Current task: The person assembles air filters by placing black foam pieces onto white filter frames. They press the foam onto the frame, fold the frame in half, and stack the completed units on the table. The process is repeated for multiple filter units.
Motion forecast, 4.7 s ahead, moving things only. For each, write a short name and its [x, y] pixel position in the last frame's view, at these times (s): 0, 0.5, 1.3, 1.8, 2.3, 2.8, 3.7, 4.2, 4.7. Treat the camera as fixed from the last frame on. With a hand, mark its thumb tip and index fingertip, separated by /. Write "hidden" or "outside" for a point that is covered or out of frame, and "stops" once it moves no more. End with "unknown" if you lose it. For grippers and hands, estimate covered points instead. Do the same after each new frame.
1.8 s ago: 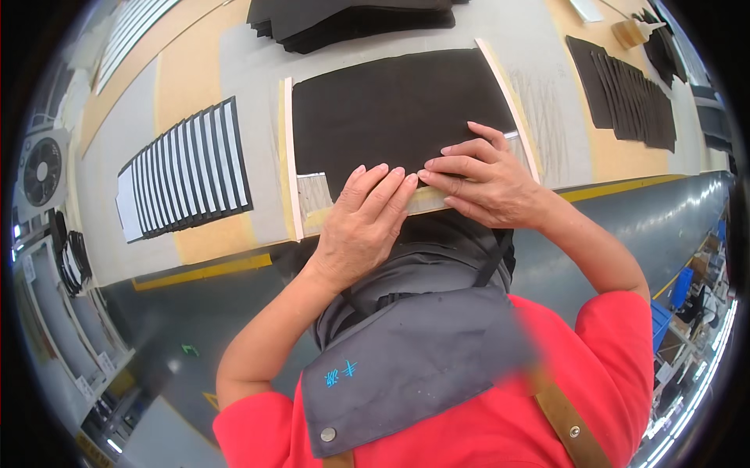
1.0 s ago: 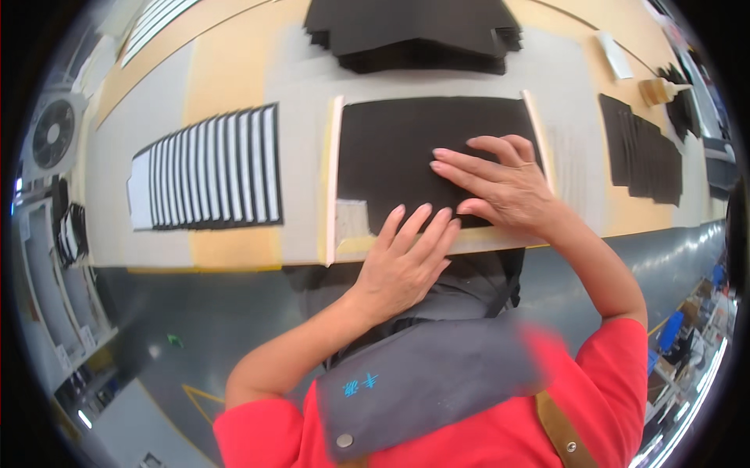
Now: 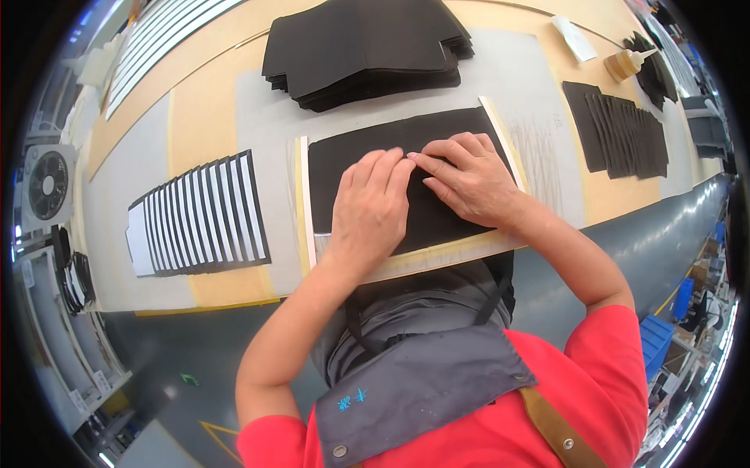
wide joined black panel with white backing: [404, 185] [404, 185] [404, 185] [412, 167] [413, 178] [425, 131] [397, 189] [398, 199] [361, 19]
left hand: [399, 187]/[409, 163] [390, 179]/[403, 152] [407, 170]/[405, 126] [440, 236]/[421, 158] [397, 197]/[362, 138] [300, 156]/[286, 143] [307, 256]/[336, 234] [300, 252]/[326, 232] [257, 7]/[267, 13]
right hand: [429, 181]/[418, 158] [425, 180]/[412, 143] [464, 117]/[459, 95] [462, 115]/[476, 100] [468, 122]/[474, 109] [540, 122]/[544, 113] [498, 224]/[477, 214] [506, 207]/[486, 195] outside

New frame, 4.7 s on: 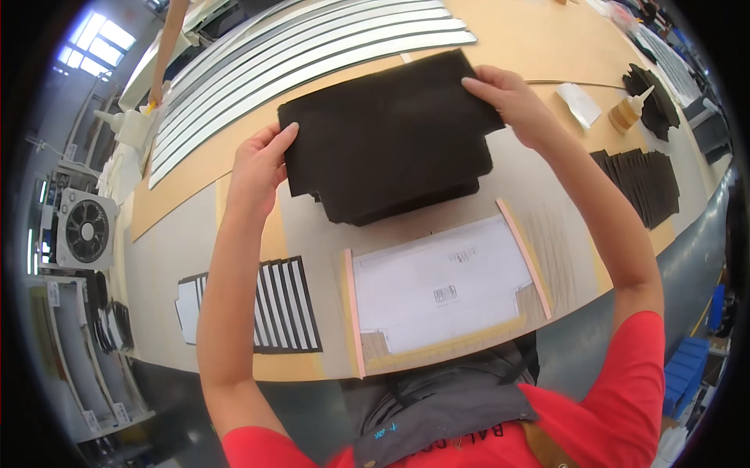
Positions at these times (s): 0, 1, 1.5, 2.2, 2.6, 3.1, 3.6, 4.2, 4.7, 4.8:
notched black half panel: [604, 167] [584, 201] [530, 276] [479, 269] [474, 270] [476, 263] [473, 270] stops
left hand: [292, 122]/[301, 125] [384, 153]/[376, 116] [407, 294]/[400, 245] [460, 302]/[474, 278] [458, 303]/[472, 277] [463, 305]/[475, 279] [488, 264]/[500, 237] [485, 261]/[499, 234] unknown
right hand: [464, 81]/[457, 87] [570, 159]/[572, 157] [523, 221]/[526, 215] [470, 219]/[467, 205] [457, 219]/[455, 205] [518, 294]/[517, 265] [511, 306]/[513, 273] [508, 301]/[511, 271] [534, 292]/[536, 264] [528, 300]/[529, 272]

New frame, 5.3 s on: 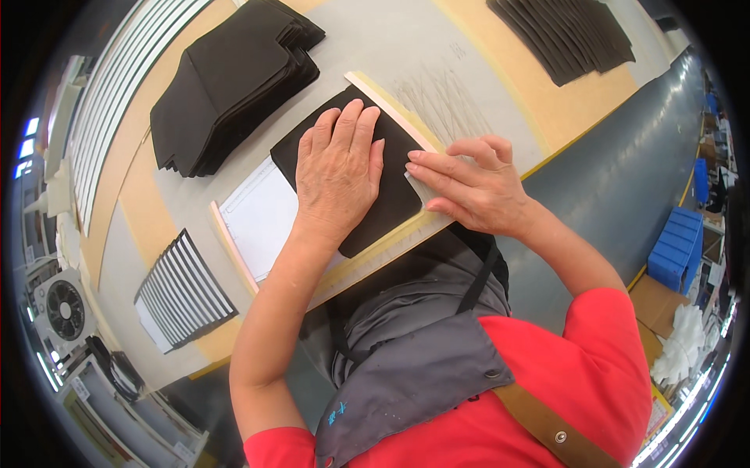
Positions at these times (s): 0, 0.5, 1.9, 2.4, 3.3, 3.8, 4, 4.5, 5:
notched black half panel with white backing: [151, 325] [151, 325] [166, 310] [91, 394] [226, 306] [234, 252] [244, 240] [267, 229] [269, 230]
right hand: [428, 204]/[418, 167] [428, 190]/[418, 162] [432, 139]/[412, 122] [344, 166]/[313, 152] [285, 292]/[270, 264] [396, 214]/[363, 165] [399, 223]/[366, 167] stops

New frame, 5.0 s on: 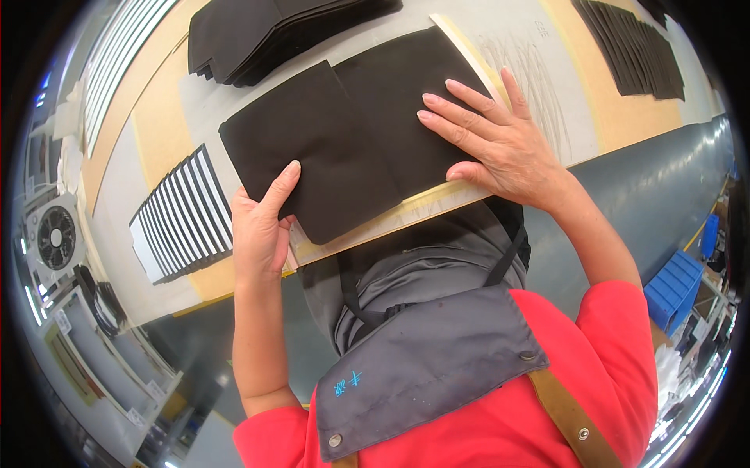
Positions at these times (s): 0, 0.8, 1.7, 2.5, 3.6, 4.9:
left hand: [292, 164]/[290, 155] [300, 159]/[296, 151] [300, 157]/[294, 153] [302, 155]/[295, 153] [311, 151]/[309, 148] [291, 169]/[276, 158]

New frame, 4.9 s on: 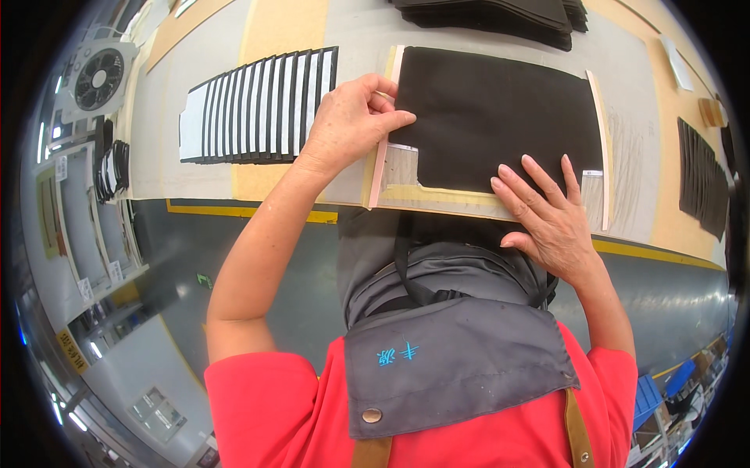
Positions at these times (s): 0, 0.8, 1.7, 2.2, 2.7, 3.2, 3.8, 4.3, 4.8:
left hand: [406, 118]/[392, 101] [406, 119]/[391, 100] [406, 121]/[386, 86] [442, 130]/[458, 99] [507, 137]/[518, 114] [503, 133]/[513, 102] [499, 125]/[501, 84] [466, 74]/[450, 54] [457, 64]/[440, 60]

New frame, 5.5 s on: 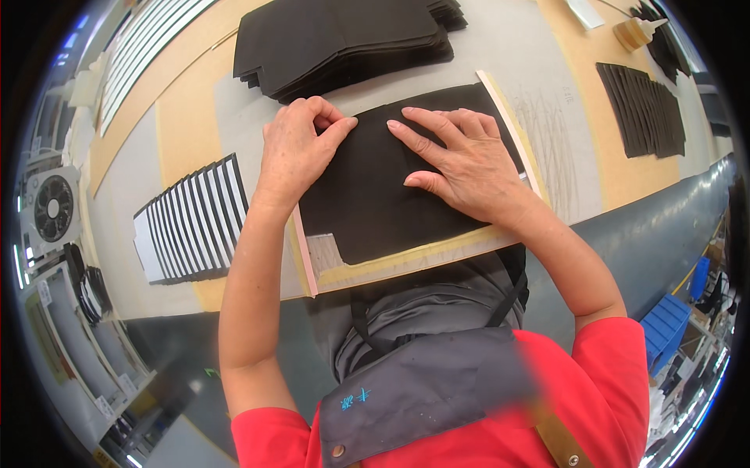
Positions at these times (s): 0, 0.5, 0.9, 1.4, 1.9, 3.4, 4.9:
left hand: [347, 121]/[330, 123] [347, 120]/[330, 120] [412, 178]/[404, 130] [416, 187]/[397, 140] [400, 192]/[386, 144] [410, 181]/[399, 123] [455, 280]/[433, 207]
right hand: [407, 183]/[397, 128] [406, 179]/[397, 127] [424, 159]/[403, 124] [432, 150]/[403, 119] [431, 156]/[403, 123] [451, 270]/[428, 227] [424, 204]/[392, 155]

